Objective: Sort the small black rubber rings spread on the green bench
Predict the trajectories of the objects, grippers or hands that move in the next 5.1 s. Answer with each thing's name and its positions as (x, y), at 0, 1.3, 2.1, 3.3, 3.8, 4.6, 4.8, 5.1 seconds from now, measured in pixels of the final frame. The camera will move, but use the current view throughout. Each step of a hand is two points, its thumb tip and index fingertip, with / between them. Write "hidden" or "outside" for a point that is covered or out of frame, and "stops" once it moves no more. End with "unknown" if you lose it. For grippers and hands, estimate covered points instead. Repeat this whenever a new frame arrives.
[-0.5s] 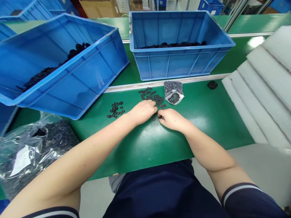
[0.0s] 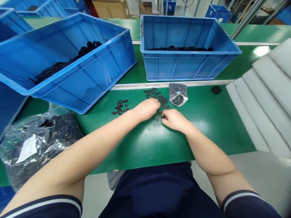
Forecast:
left hand: (155, 108)/(156, 110) (132, 122)/(133, 122) (135, 125)/(136, 124) (136, 120)/(137, 121) (137, 121)/(138, 121) (140, 125)/(139, 119) stops
right hand: (164, 119)/(162, 120) (145, 119)/(144, 119) (144, 124)/(145, 120) (159, 120)/(159, 121) (158, 120)/(158, 121) (142, 116)/(142, 115) stops

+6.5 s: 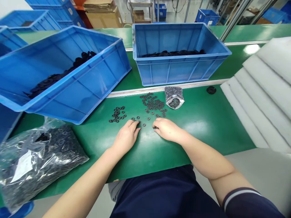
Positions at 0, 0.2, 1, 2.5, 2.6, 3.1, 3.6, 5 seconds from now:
left hand: (139, 128)/(141, 123) (140, 126)/(141, 123) (136, 118)/(138, 117) (140, 124)/(141, 129) (140, 124)/(141, 129) (140, 125)/(142, 129) (142, 127)/(141, 130) (153, 139)/(152, 139)
right hand: (155, 130)/(154, 130) (155, 130)/(154, 130) (150, 131)/(151, 127) (141, 129)/(139, 127) (141, 128)/(139, 126) (142, 128)/(139, 125) (141, 129)/(140, 127) (215, 100)/(214, 96)

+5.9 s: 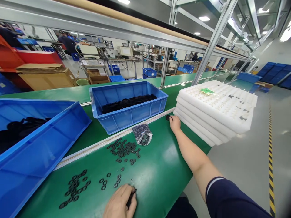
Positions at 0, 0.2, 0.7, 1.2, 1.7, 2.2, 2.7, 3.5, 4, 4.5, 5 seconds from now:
bunch of small black rubber rings: (75, 188) (75, 188) (75, 188) (75, 188) (75, 188) (75, 188) (75, 188) hidden hidden (112, 182) (106, 187)
right hand: (171, 118)/(169, 118) (171, 124)/(168, 123) (132, 184)/(131, 181) (133, 180)/(133, 181) (130, 193)/(130, 194) (129, 183)/(130, 182) (117, 168)/(117, 160) (109, 213)/(104, 188) (131, 157)/(129, 150) (134, 158)/(129, 155) (132, 155)/(131, 156)

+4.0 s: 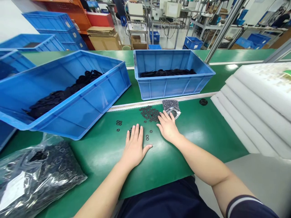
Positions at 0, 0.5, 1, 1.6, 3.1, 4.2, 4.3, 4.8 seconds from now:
bunch of small black rubber rings: hidden (140, 135) (136, 136) (136, 137) (131, 134) (137, 137) stops
left hand: (151, 144)/(142, 127) (147, 140)/(140, 127) (131, 132)/(131, 130) (132, 134)/(132, 136) (133, 139)/(135, 136) (133, 136)/(132, 135) (130, 134)/(129, 131) (127, 136)/(130, 134)
right hand: (157, 124)/(157, 117) (159, 125)/(155, 121) (159, 122)/(157, 122) (159, 126)/(156, 125) (142, 143)/(141, 139) (169, 114)/(173, 112) stops

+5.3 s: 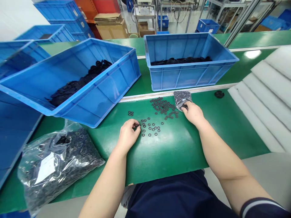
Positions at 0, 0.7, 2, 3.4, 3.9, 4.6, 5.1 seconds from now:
left hand: (139, 127)/(139, 126) (144, 125)/(144, 125) (147, 135)/(145, 137) (152, 128)/(152, 129) (158, 133)/(159, 131) (160, 135)/(161, 133) (161, 135)/(161, 136)
right hand: (182, 108)/(183, 105) (182, 108)/(183, 107) (183, 107)/(184, 106) (176, 116)/(176, 117) (165, 136)/(164, 134) (169, 133)/(167, 133) (167, 132)/(167, 132)

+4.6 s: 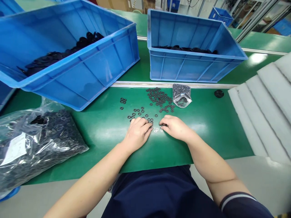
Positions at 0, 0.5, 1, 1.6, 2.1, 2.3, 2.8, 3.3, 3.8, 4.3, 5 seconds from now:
left hand: (151, 128)/(153, 126) (153, 128)/(152, 129) (154, 129)/(153, 130) (153, 129)/(153, 128) (154, 128)/(153, 129) (153, 128)/(153, 129) (156, 126)/(156, 126) (155, 132)/(154, 131) (157, 132)/(156, 131) (146, 125)/(146, 125) (149, 127)/(148, 128)
right hand: (162, 127)/(160, 126) (160, 125)/(159, 125) (160, 120)/(160, 121) (159, 120)/(158, 119) (156, 116)/(155, 116) (156, 116)/(154, 116) (158, 118)/(154, 118) (154, 125)/(157, 124) (161, 116)/(161, 115) (159, 125)/(160, 124) (154, 127)/(154, 127)

